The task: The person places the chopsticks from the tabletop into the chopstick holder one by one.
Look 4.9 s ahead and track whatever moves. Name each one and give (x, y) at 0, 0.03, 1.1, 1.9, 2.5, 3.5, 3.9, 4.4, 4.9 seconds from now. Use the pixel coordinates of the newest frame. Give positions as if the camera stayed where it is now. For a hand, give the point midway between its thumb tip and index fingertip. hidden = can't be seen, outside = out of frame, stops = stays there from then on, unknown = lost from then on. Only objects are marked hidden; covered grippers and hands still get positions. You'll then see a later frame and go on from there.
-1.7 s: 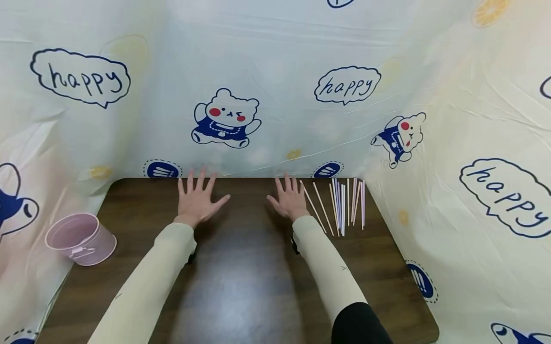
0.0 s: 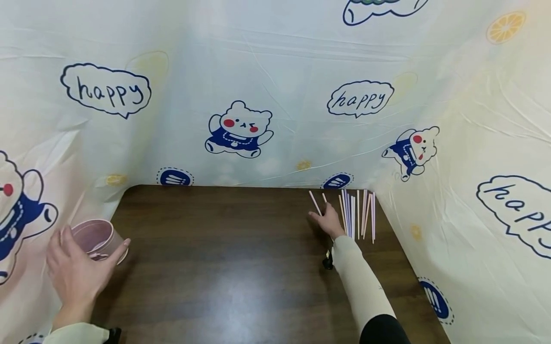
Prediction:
pink bucket-shaped chopstick holder: (98, 240) (98, 240) (97, 242) (139, 236) (171, 230) (216, 223) (232, 224) (246, 227) (248, 229)
pink chopstick: (319, 211) (319, 211) (318, 213) (308, 222) (306, 222) (300, 193) (294, 187) (275, 184) (265, 196)
left hand: (88, 237) (87, 237) (86, 240) (129, 235) (161, 227) (209, 222) (225, 223) (238, 227) (241, 228)
right hand: (310, 208) (310, 209) (310, 212) (298, 221) (298, 219) (292, 190) (286, 185) (267, 184) (254, 198)

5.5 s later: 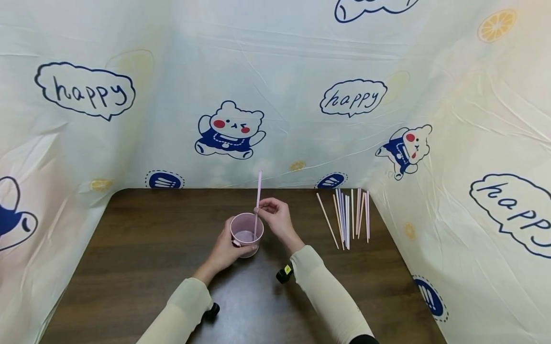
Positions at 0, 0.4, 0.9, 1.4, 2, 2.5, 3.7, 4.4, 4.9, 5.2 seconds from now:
pink chopstick: (257, 206) (256, 208) (255, 212) (243, 212) stops
pale pink chopstick: (328, 222) (328, 222) (328, 222) (328, 222) (328, 222) (328, 222) (345, 219) (342, 220) (335, 223) (336, 226)
right hand: (248, 208) (247, 212) (246, 216) (256, 209) (285, 205) (305, 207) (320, 214) (309, 217) (306, 219) (304, 220)

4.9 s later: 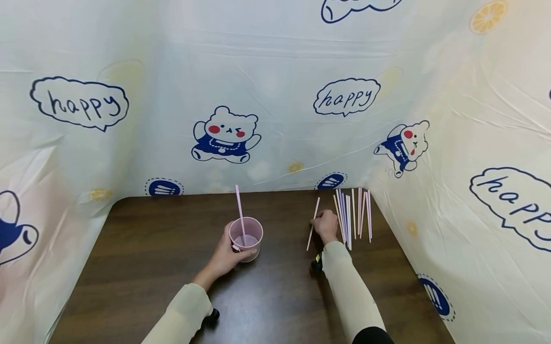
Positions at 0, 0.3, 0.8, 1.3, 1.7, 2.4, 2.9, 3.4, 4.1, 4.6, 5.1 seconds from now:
pale pink chopstick: (313, 224) (312, 225) (303, 219) (292, 199) (282, 192) (264, 199) (259, 204) (255, 210) (249, 215) (251, 215) (242, 216)
right hand: (306, 220) (304, 222) (297, 214) (285, 195) (275, 189) (256, 196) (251, 202) (245, 209) (242, 217) (242, 218) (261, 204)

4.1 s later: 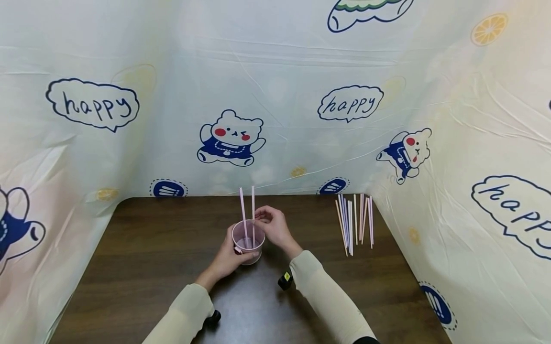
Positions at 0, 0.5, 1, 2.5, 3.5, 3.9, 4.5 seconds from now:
peach chopstick: (342, 227) (342, 227) (342, 227) (342, 227) (333, 222) (327, 224) (307, 231)
right hand: (246, 219) (246, 220) (264, 206) (324, 216) (326, 218) (321, 222) (307, 226)

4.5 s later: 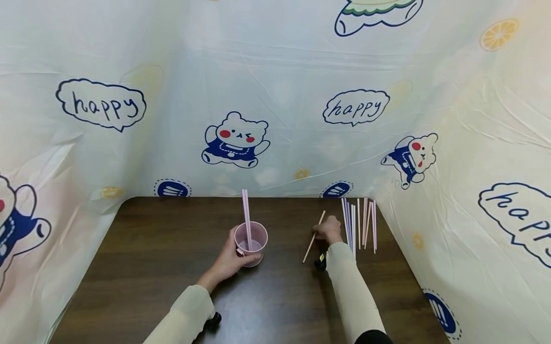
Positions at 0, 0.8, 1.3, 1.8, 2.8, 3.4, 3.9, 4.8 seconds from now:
peach chopstick: (314, 236) (300, 230) (290, 207) (273, 197) (256, 220) (258, 221) (257, 220) (250, 221)
right hand: (310, 229) (294, 224) (285, 201) (267, 191) (248, 220) (248, 223) (247, 224) (289, 207)

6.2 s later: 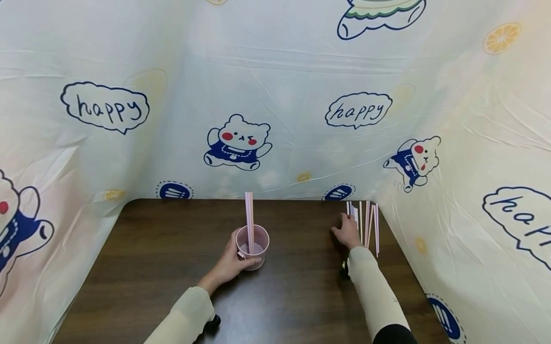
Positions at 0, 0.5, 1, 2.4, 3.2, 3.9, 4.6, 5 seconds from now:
white chopstick: (348, 209) (346, 209) (342, 225) (331, 231) (319, 219) (296, 201) (271, 208) (264, 217)
right hand: (330, 220) (334, 219) (334, 219) (323, 228) (313, 215) (290, 197) (264, 205) (255, 215)

